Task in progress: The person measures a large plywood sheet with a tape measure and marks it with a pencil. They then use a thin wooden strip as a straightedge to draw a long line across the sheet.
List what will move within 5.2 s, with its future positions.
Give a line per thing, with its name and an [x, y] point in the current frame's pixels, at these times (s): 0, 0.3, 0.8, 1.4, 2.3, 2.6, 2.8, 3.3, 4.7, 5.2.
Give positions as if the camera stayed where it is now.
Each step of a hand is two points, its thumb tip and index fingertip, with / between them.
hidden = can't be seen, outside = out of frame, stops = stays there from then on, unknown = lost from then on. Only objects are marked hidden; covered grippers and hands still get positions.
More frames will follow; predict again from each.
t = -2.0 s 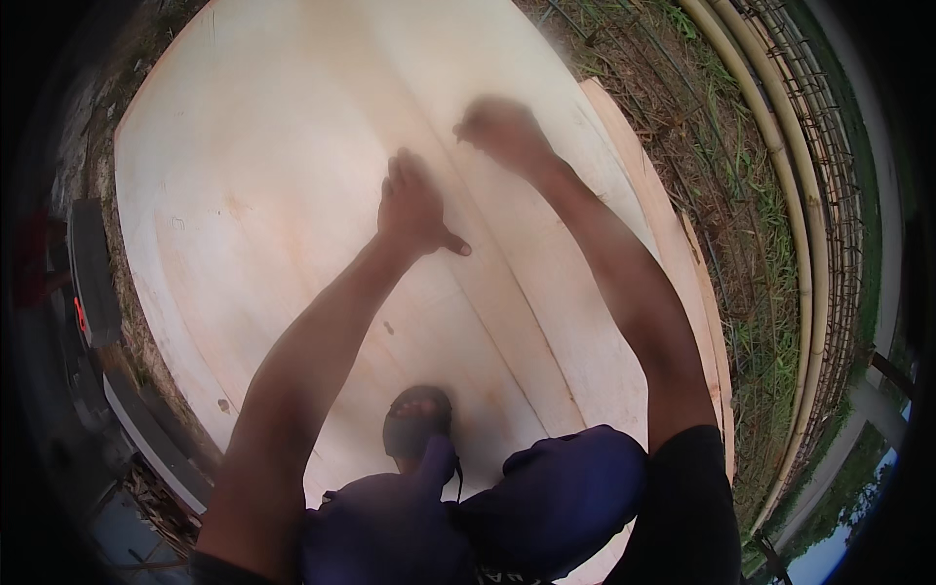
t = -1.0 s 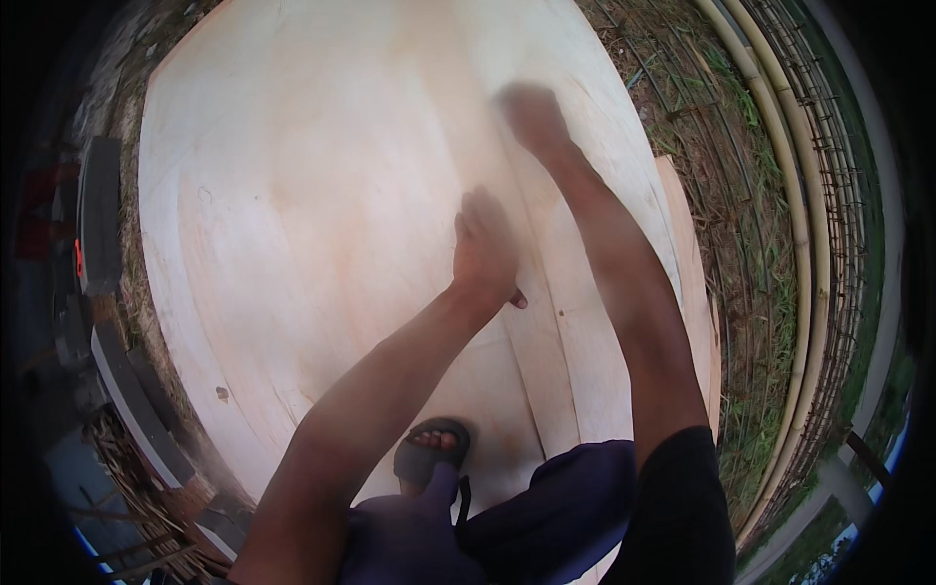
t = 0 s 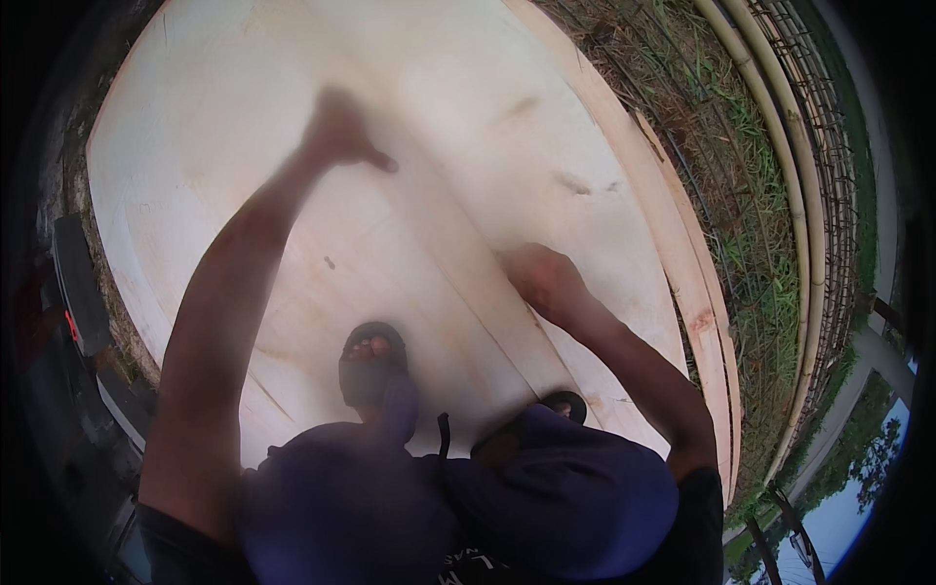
short dark pencil: hidden [561, 352] hidden hidden hidden hidden hidden [597, 393] [598, 421] [588, 437]
left hand: [390, 172]/[344, 90] [380, 169]/[342, 89] [388, 172]/[344, 90] [398, 179]/[342, 98] [400, 179]/[346, 97] [393, 178]/[338, 96] [390, 175]/[342, 90] [363, 150]/[325, 87] [362, 148]/[322, 82] [355, 146]/[320, 84]
right hand: [514, 271]/[508, 263] [568, 368]/[564, 356] [563, 358]/[568, 356] [405, 113]/[419, 116] [351, 34]/[361, 40] [430, 147]/[429, 144] [512, 271]/[503, 257] [598, 400]/[601, 392] [599, 426]/[600, 424] [586, 439]/[593, 431]

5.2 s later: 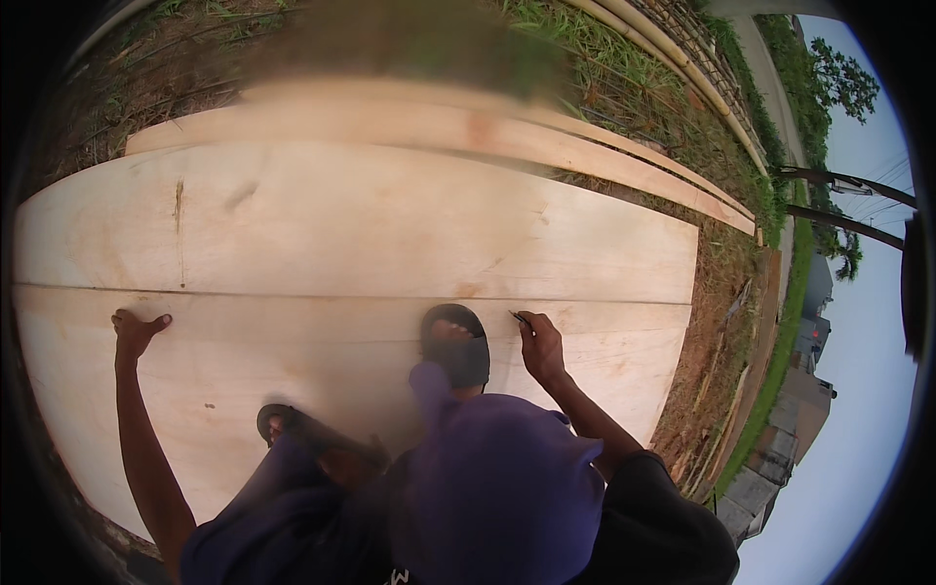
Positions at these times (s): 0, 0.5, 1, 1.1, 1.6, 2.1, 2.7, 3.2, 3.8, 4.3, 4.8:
thin wooden straightedge strip: [314, 319] [314, 319] [224, 278] [221, 278] [168, 273] [144, 276] [107, 300] [92, 288] [89, 299] [96, 304] [77, 296]
short dark pencil: [521, 320] [290, 297] [219, 323] [219, 325] [112, 172] [78, 269] [100, 312] [107, 306] [101, 315] [91, 317] [94, 310]
left hand: [165, 322]/[120, 313] [144, 313]/[131, 316] [143, 309]/[125, 305] [139, 309]/[108, 300] [126, 310]/[110, 295] [111, 332]/[106, 296] [45, 289]/[37, 296] unknown
right hand: [521, 324]/[520, 311] [299, 300]/[290, 291] [222, 316]/[220, 309] [220, 317]/[219, 309] [110, 178]/[117, 168] [76, 265]/[79, 258] [102, 313]/[100, 298] [107, 308]/[108, 302] [101, 320]/[102, 312] [91, 325]/[94, 314] [94, 313]/[94, 305]

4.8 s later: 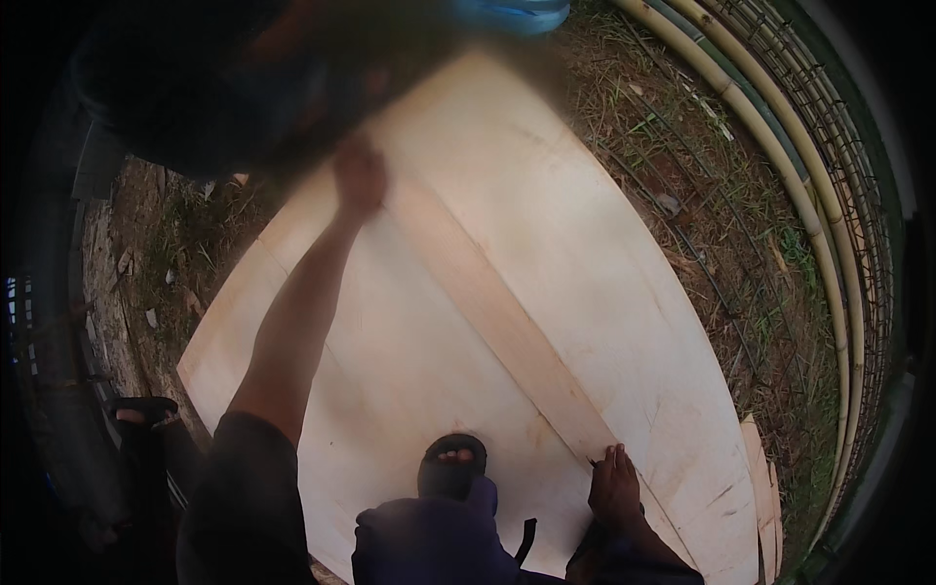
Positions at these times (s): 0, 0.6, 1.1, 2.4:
thin wooden straightedge strip: [563, 402] [552, 366] stops
short dark pencil: [594, 462] [472, 174] [409, 124] hidden
right hand: [600, 474]/[604, 465] [476, 180]/[479, 174] [407, 118]/[413, 121] [598, 412]/[600, 416]

